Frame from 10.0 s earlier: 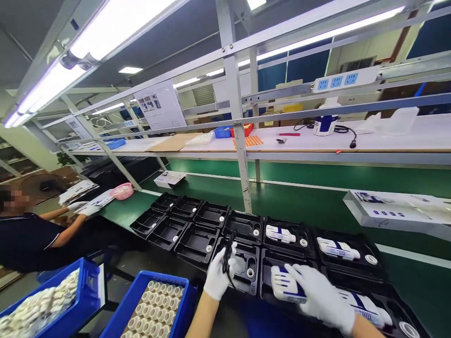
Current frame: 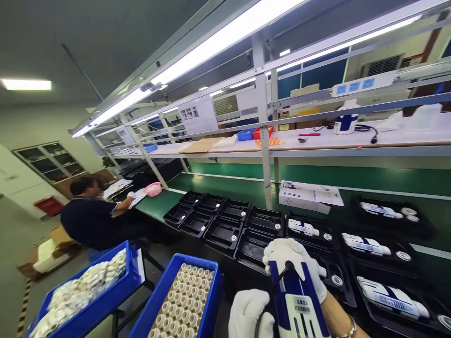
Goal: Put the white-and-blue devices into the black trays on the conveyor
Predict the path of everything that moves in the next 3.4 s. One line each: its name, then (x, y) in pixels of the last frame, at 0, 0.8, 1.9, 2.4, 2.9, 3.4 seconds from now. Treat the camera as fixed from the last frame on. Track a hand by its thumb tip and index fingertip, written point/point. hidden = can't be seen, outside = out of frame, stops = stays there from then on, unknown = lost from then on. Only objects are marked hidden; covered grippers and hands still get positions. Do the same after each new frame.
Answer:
white-and-blue corded device: (298, 300) (274, 295) (244, 306) (283, 247) (280, 211) (259, 218)
right hand: (284, 241)/(274, 249) (274, 245)/(266, 241) (259, 325)/(238, 280) (285, 231)/(268, 240) (284, 215)/(277, 202) (263, 222)/(259, 212)

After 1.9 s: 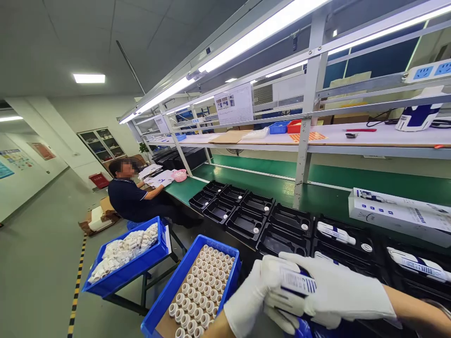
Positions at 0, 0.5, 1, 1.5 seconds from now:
white-and-blue corded device: (289, 285) (328, 243) (317, 208) (284, 215)
left hand: (279, 269)/(288, 270) (279, 277)/(288, 295) (247, 219)/(252, 222) (276, 171)/(275, 180)
right hand: (308, 306)/(279, 262) (330, 227)/(308, 233) (322, 213)/(313, 199) (288, 219)/(284, 209)

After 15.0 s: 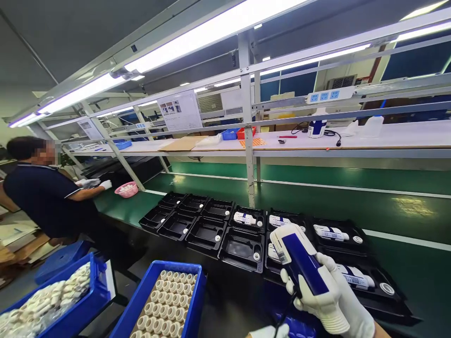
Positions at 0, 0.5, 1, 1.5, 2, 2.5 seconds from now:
white-and-blue corded device: (304, 270) (279, 211) (234, 245) (232, 240) stops
left hand: (285, 302)/(289, 326) (209, 273)/(218, 278) (215, 202)/(218, 205) (226, 210)/(229, 215) (222, 193)/(232, 201) (233, 237)/(237, 238)
right hand: (310, 249)/(284, 266) (289, 216)/(283, 213) (242, 254)/(235, 242) (233, 219)/(232, 210) (223, 213)/(224, 216) (246, 234)/(242, 234)

